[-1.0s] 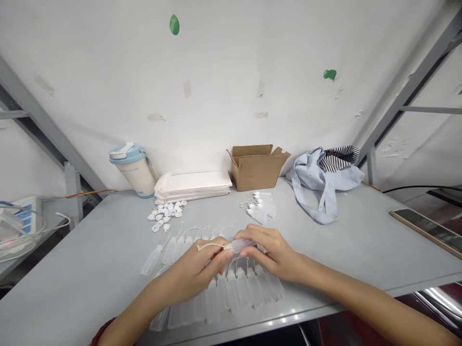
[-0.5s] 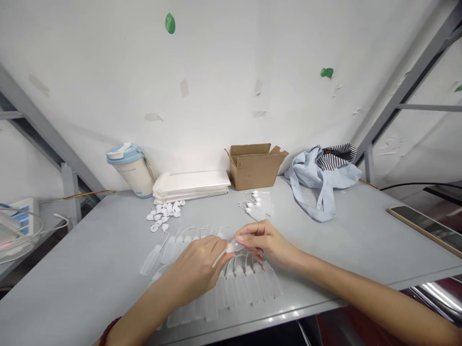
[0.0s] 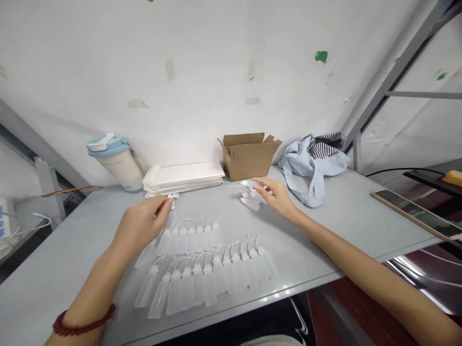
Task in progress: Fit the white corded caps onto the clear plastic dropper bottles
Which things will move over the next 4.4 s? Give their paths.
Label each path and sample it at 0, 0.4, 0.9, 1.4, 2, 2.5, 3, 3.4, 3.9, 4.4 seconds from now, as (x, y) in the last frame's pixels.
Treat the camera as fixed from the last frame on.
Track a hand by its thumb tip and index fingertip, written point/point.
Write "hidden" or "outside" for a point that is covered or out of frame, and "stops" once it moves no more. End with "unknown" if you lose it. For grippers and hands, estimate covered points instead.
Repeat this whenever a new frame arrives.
clear dropper bottle: (268, 263) (268, 263) (268, 263) (269, 261) (261, 237) (238, 235) (234, 230) (238, 228) (236, 230) (233, 230)
small white cap: hidden hidden (162, 220) (162, 198) (194, 215) (223, 232) stops
left hand: (173, 202)/(166, 214) (155, 209)/(157, 213) (163, 219)/(155, 228) (164, 200)/(159, 207) (198, 217)/(190, 217) (228, 236)/(231, 234) (228, 231)/(228, 238) (228, 232)/(230, 236) (230, 231)/(232, 238) (232, 237)/(233, 227)
right hand: (254, 185)/(249, 182) (252, 194)/(249, 196) (267, 242)/(279, 252) (268, 260)/(288, 264) (262, 240)/(274, 245) (238, 241)/(234, 245) (234, 230)/(231, 231) (234, 232)/(237, 232) (235, 222)/(245, 237) (233, 223)/(242, 238)

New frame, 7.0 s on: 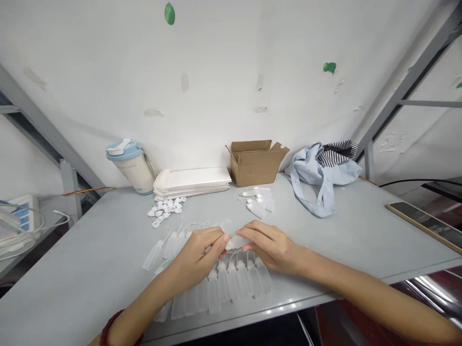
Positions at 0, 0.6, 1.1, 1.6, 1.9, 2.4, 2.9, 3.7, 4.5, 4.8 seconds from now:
clear dropper bottle: (238, 241) (238, 237) (254, 204) (257, 211) stops
clear dropper bottle: (263, 276) (263, 276) (263, 276) (263, 276) (263, 276) (264, 277) (276, 260) (249, 232) (240, 236) (241, 241)
small white cap: hidden hidden hidden (178, 210) (179, 211) (185, 206) (214, 225) (228, 233) (231, 237) (232, 240)
left hand: (228, 234)/(223, 261) (234, 248)/(230, 254) (167, 204)/(167, 204) (178, 211)/(180, 206) (179, 212)/(180, 208) (187, 207)/(187, 205) (214, 228)/(216, 225) (230, 237)/(237, 232) (232, 240)/(239, 238) (232, 244)/(241, 241)
right hand: (246, 246)/(236, 236) (248, 239)/(239, 229) (255, 204)/(249, 196) (254, 210)/(259, 218) (259, 258)/(282, 262) (267, 271)/(287, 285) (275, 262)/(292, 264) (248, 240)/(242, 236) (244, 237)/(234, 232) (243, 233)/(241, 238)

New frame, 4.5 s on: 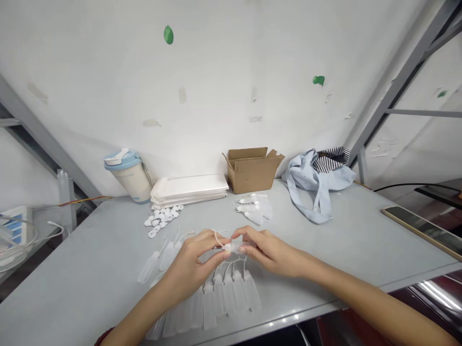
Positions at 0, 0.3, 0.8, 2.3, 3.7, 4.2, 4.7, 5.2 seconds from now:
left hand: (229, 250)/(235, 247) (228, 254)/(237, 250) (229, 249)/(227, 265) (234, 266)/(233, 247) (228, 249)/(225, 271) (233, 253)/(232, 267) (228, 244)/(224, 269) (233, 253)/(227, 266)
right hand: (240, 247)/(231, 241) (239, 242)/(238, 247) (237, 241)/(240, 247) (237, 242)/(241, 244) (238, 259)/(233, 250) (240, 249)/(240, 253) (240, 254)/(233, 246) (240, 247)/(236, 253)

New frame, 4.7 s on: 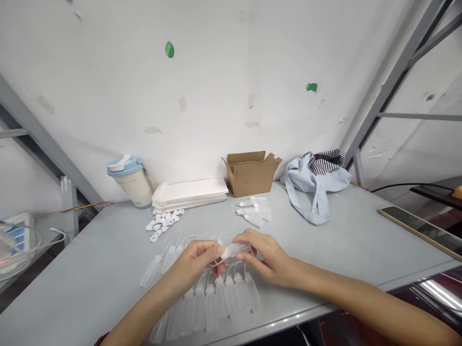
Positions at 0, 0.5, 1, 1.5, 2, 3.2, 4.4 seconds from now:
clear dropper bottle: (236, 250) (238, 251) (236, 253) (236, 252) (238, 252) (264, 195) hidden
small white cap: (225, 253) (229, 255) (230, 255) (226, 254) (228, 256) (255, 191) hidden
left hand: (229, 246)/(225, 271) (233, 255)/(228, 268) (231, 252)/(228, 269) (229, 250)/(225, 269) (231, 257)/(227, 272) (154, 220)/(156, 221) (152, 230)/(155, 232)
right hand: (240, 256)/(234, 248) (240, 249)/(237, 255) (240, 246)/(239, 259) (243, 256)/(231, 247) (241, 253)/(233, 254) (263, 197)/(266, 195) (253, 286)/(277, 286)

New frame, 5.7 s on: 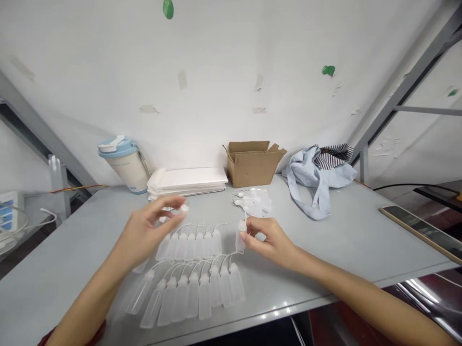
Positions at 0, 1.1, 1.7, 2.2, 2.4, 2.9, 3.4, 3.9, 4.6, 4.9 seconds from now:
clear dropper bottle: (241, 237) (231, 254) (234, 250) (235, 247) (236, 247) (236, 251) (236, 245) (232, 246) stops
small white cap: (184, 209) (224, 249) (225, 249) (226, 246) (228, 245) (227, 250) stops
left hand: (181, 213)/(182, 204) (227, 253)/(227, 251) (228, 253)/(225, 253) (229, 248)/(229, 247) (228, 242)/(223, 260) (230, 255)/(228, 266) (228, 246)/(221, 270) (228, 251)/(225, 269) (225, 251)/(219, 268) (227, 251)/(219, 268)
right hand: (241, 235)/(250, 243) (230, 265)/(231, 264) (231, 248)/(228, 252) (234, 237)/(235, 239) (234, 239)/(235, 240) (232, 241)/(235, 242) (230, 253)/(231, 242) (235, 238)/(232, 249) (236, 239)/(231, 246) (237, 242)/(231, 248)

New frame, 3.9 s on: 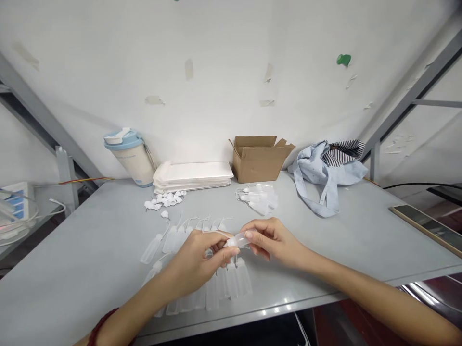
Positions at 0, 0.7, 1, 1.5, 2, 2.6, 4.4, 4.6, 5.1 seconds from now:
clear dropper bottle: (244, 279) (244, 279) (244, 279) (244, 279) (244, 279) (244, 279) (244, 277) (247, 277) (253, 247)
small white cap: (165, 214) (165, 214) (165, 214) (165, 214) (165, 214) (165, 214) hidden (167, 208) (194, 215)
left hand: (237, 245)/(233, 263) (233, 245)/(227, 262) (235, 246)/(227, 262) (236, 253)/(225, 265) (233, 252)/(224, 264) (233, 245)/(220, 267) unknown
right hand: (244, 233)/(239, 244) (245, 234)/(239, 240) (245, 237)/(240, 242) (243, 237)/(239, 245) (241, 235)/(241, 248) (242, 236)/(236, 239) (244, 277)/(266, 283) (246, 279)/(269, 283) (252, 251)/(272, 255)

